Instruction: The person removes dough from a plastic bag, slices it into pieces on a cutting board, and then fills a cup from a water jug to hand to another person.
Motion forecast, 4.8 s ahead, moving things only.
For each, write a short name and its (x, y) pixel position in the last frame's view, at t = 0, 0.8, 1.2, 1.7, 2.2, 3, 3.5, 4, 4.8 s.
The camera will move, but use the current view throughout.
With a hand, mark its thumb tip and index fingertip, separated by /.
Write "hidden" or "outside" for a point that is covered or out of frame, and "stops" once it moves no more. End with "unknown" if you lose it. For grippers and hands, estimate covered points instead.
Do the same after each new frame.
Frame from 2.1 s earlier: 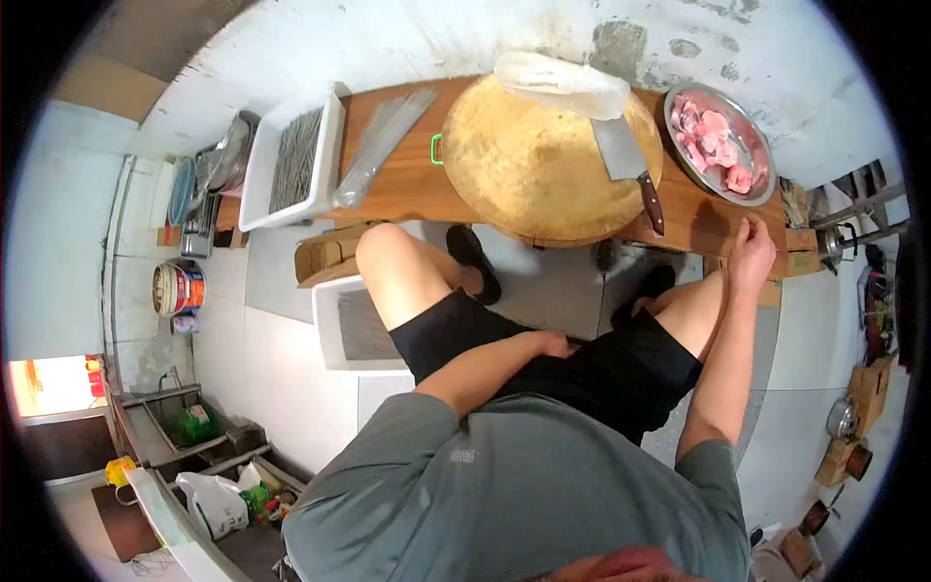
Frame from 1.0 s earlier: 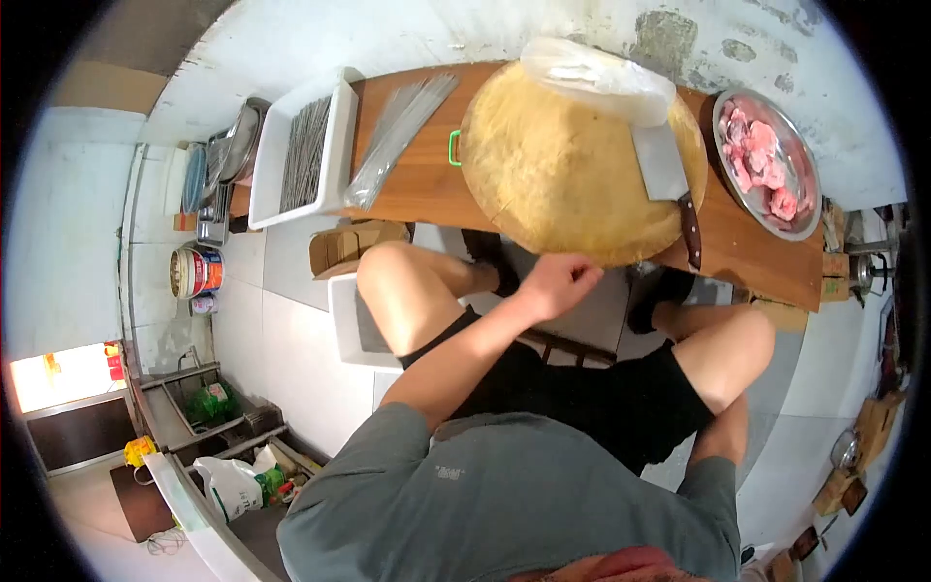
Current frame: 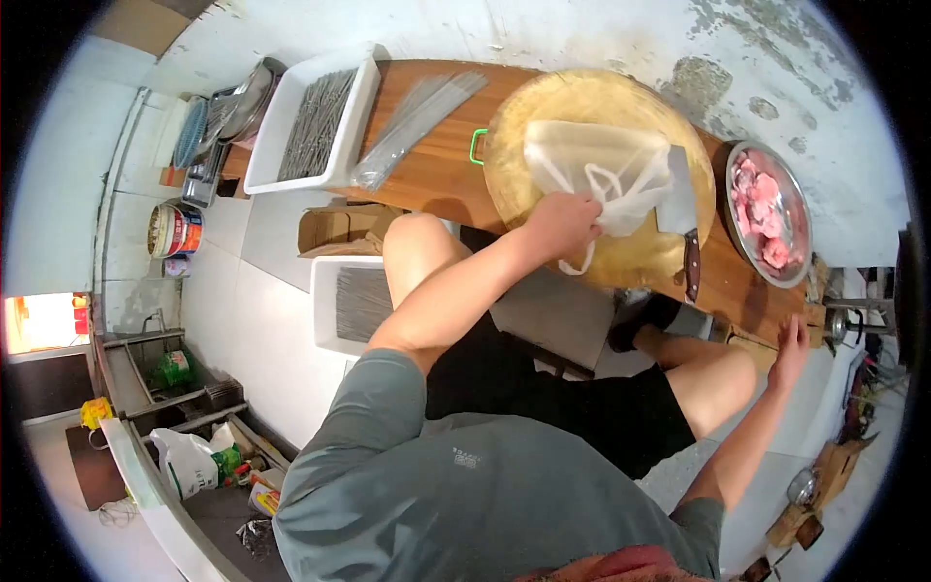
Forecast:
white translucent plastic bag: (599, 172) (583, 198) (588, 212) (599, 212) (598, 175) (595, 167) (587, 149) (590, 154) (543, 147)
pale yellow dough log: hidden hidden hidden hidden (589, 177) (595, 170) (590, 162) (601, 177) (619, 184)
pale yellow dough log: hidden hidden hidden hidden hidden hidden (581, 139) (606, 154) (559, 137)
left hand: (597, 231)/(589, 217) (501, 209)/(500, 205) (593, 289)/(601, 271) (544, 238)/(538, 205) (549, 201)/(562, 150) (551, 186)/(564, 155) (544, 175)/(551, 128) (563, 179)/(582, 144) (611, 171)/(622, 159)
right hand: (794, 321)/(794, 314) (647, 249)/(657, 246) (638, 303)/(644, 295) (665, 318)/(666, 306) (596, 222)/(605, 206) (629, 180)/(637, 175) (642, 183)/(637, 154) (632, 197)/(633, 165) (633, 204)/(638, 171)

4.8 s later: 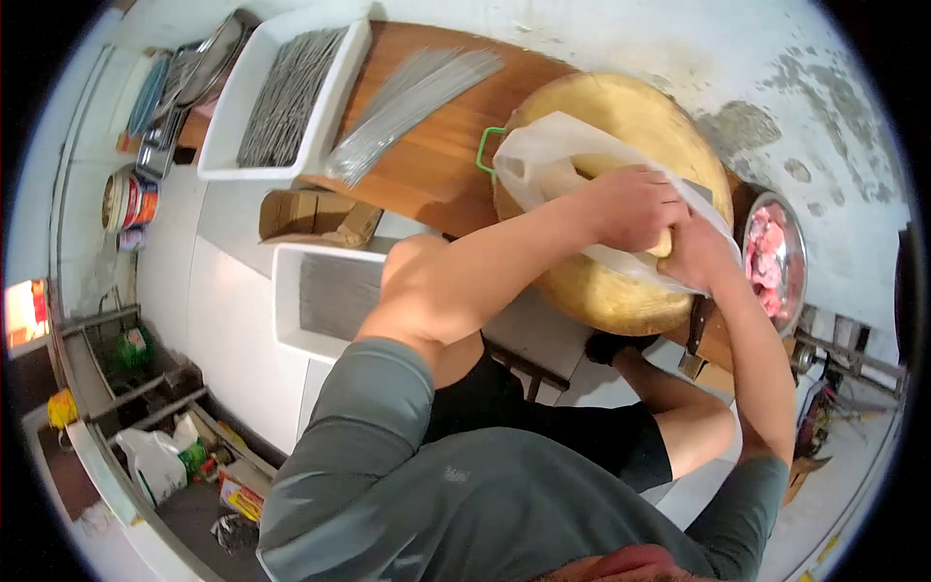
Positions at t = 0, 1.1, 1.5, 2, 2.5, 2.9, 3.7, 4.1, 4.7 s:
white translucent plastic bag: (579, 178) (617, 179) (662, 181) (664, 188) (672, 171) (618, 136) (607, 117) (605, 100) (599, 96)
pale yellow dough log: (658, 242) (679, 202) (724, 198) (708, 203) (738, 205) (740, 188) (772, 221) (722, 256) (624, 234)
pale yellow dough log: (599, 167) (669, 148) (718, 141) (710, 154) (729, 144) (712, 135) (777, 170) (722, 209) (627, 202)
left hand: (656, 231)/(671, 219) (591, 90)/(580, 91) (650, 137)/(644, 95) (650, 165)/(652, 131) (629, 158)/(630, 85) (701, 240)/(722, 207) (570, 152)/(571, 148) (591, 128)/(575, 110) (634, 150)/(613, 140)
right hand: (665, 263)/(674, 223) (772, 210)/(726, 141) (820, 226)/(784, 145) (798, 224)/(774, 152) (827, 238)/(805, 143) (793, 203)/(773, 128) (858, 262)/(846, 170) (799, 281)/(789, 205) (687, 270)/(689, 211)

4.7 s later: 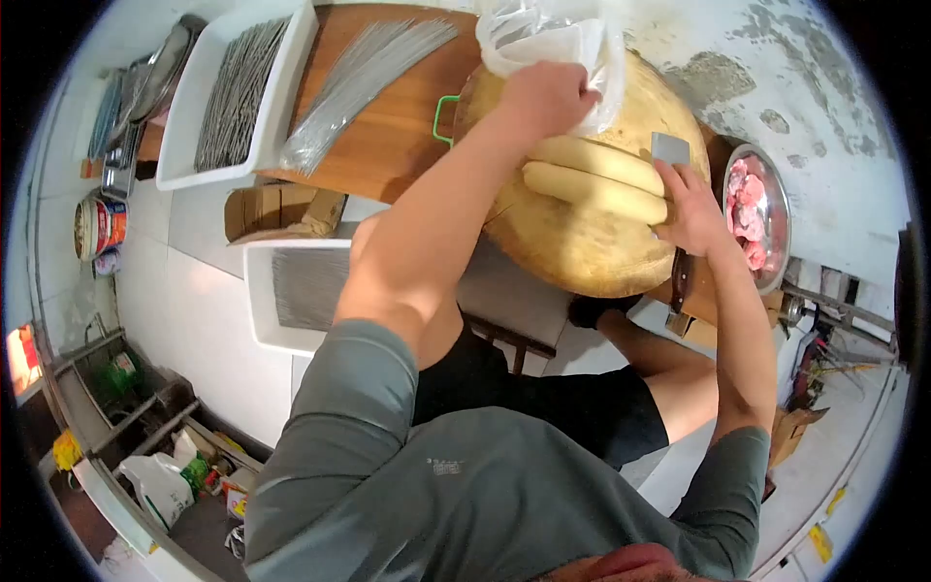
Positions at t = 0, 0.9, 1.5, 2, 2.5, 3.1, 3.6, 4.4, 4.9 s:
white translucent plastic bag: (556, 52) (637, 79) stops
cleaver with dark wooden handle: (671, 154) (684, 216) (692, 226) (720, 256) (709, 265) (725, 252) (722, 251) stops
pale yellow dough log: (595, 192) (676, 218) (687, 227) (650, 217) (675, 218) stops
pale yellow dough log: (596, 160) (625, 139) (618, 138) (618, 138) (620, 144) (620, 133) (605, 119) (606, 105) (602, 97)
left hand: (598, 103)/(575, 96) (613, 203)/(625, 145) (610, 194)/(622, 162) (584, 195)/(583, 157) (633, 182)/(634, 154) (650, 168)/(648, 134) (597, 143)/(612, 112) (597, 130)/(602, 90) (588, 112)/(585, 84)
right hand: (666, 226)/(663, 164) (679, 272)/(689, 261) (689, 279)/(692, 262) (710, 318)/(720, 304) (699, 328)/(713, 316) (713, 315)/(723, 304) stops

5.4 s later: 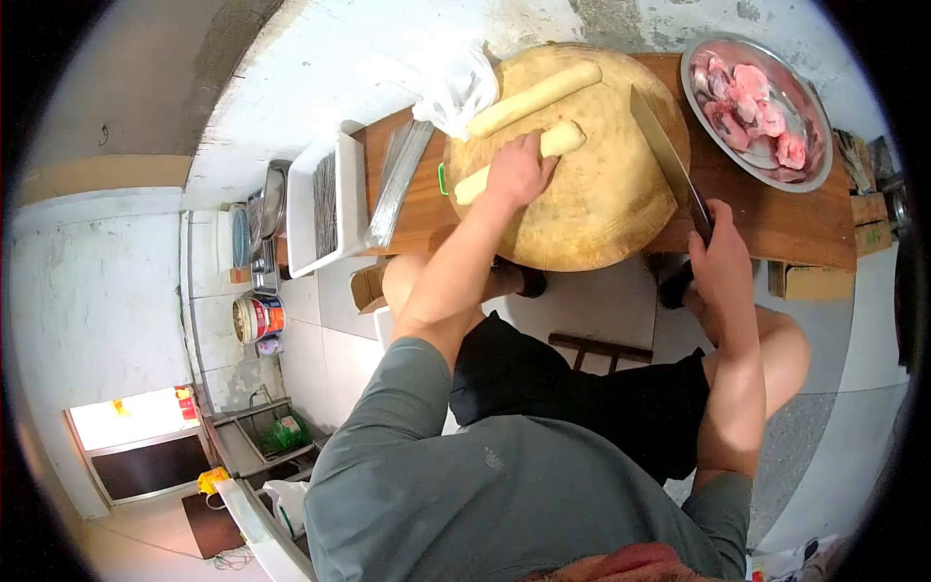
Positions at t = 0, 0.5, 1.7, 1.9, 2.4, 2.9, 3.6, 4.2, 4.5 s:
cleaver with dark wooden handle: (665, 151) (637, 178) (595, 155) (594, 156) (592, 150) (596, 148) (586, 150) (588, 149) (592, 161)
pale yellow dough log: (519, 162) (530, 201) (527, 177) (528, 176) (532, 169) (518, 172) stops
left hand: (552, 162)/(537, 135) (561, 207)/(558, 165) (577, 168)/(584, 154) stops
right hand: (697, 230)/(710, 204) (675, 261)/(677, 212) (632, 250)/(621, 196) (632, 256)/(618, 202) (632, 250)/(621, 196) (630, 243)/(626, 194) (623, 252)/(615, 197) (621, 246)/(616, 195) (622, 244)/(628, 209)

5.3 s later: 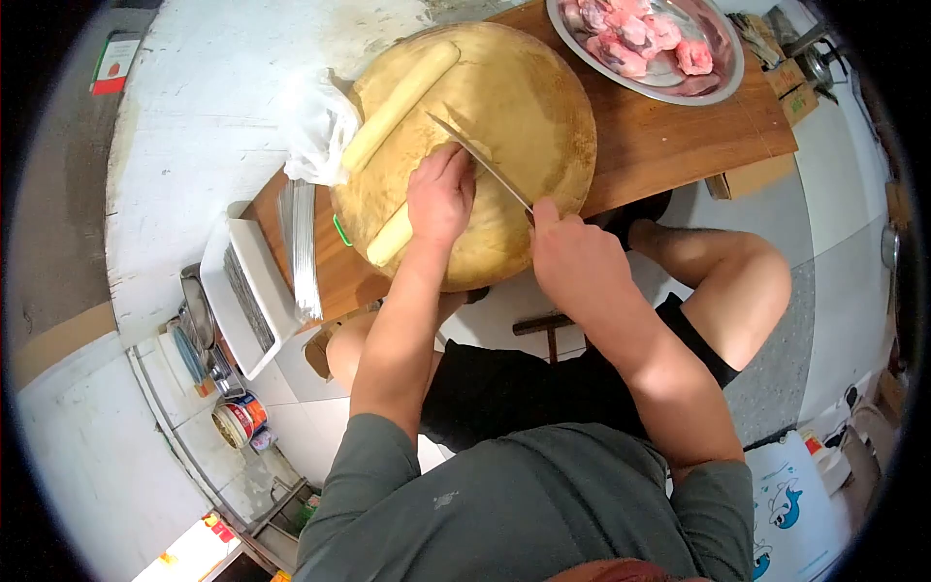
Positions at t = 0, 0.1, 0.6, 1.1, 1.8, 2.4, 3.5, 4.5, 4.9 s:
cleaver with dark wooden handle: (484, 164) (485, 163) (488, 160) (511, 170) (577, 162) (485, 171) (465, 163) stops
left hand: (466, 171)/(468, 152) (467, 167)/(468, 150) (469, 166)/(470, 153) (467, 172)/(467, 156) (466, 172)/(463, 159) (460, 190)/(441, 162) (462, 176)/(459, 162) stops
right hand: (540, 234)/(553, 226) (548, 229)/(555, 224) (550, 230)/(553, 221) (553, 210)/(559, 196) (606, 221)/(608, 227) (547, 249)/(547, 206) (552, 234)/(537, 194) (553, 229)/(539, 192) (551, 224)/(541, 191)

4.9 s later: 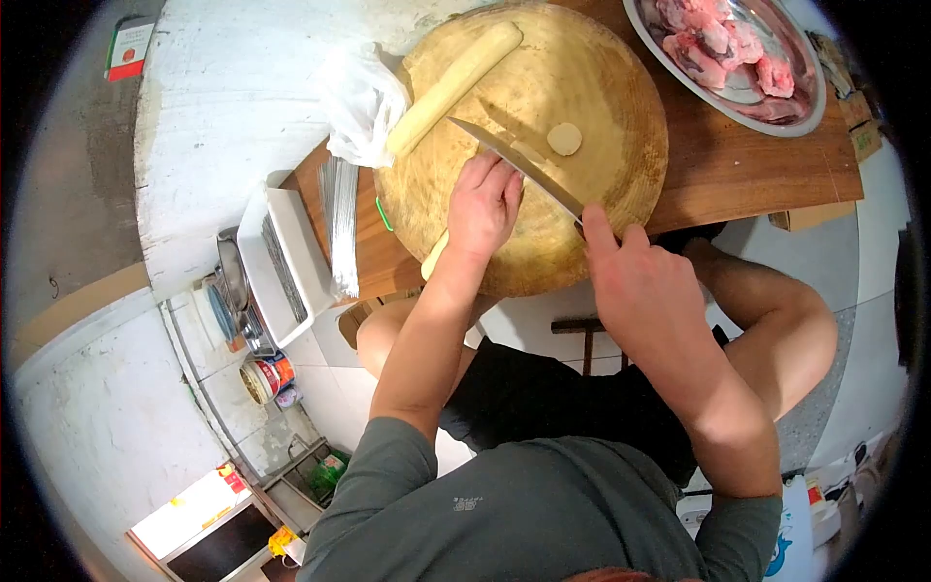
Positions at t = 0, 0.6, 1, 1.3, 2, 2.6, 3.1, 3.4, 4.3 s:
cleaver with dark wooden handle: (522, 167) (522, 169) (525, 164) (527, 164) (529, 162) (526, 162) (588, 129) (551, 144) (522, 174)
right hand: (611, 257)/(604, 217) (609, 260)/(604, 220) (611, 255)/(606, 217) (610, 255)/(612, 220) (603, 234)/(615, 232) (600, 231)/(607, 225) (631, 170)/(627, 188) (612, 225)/(630, 215) (592, 261)/(611, 251)

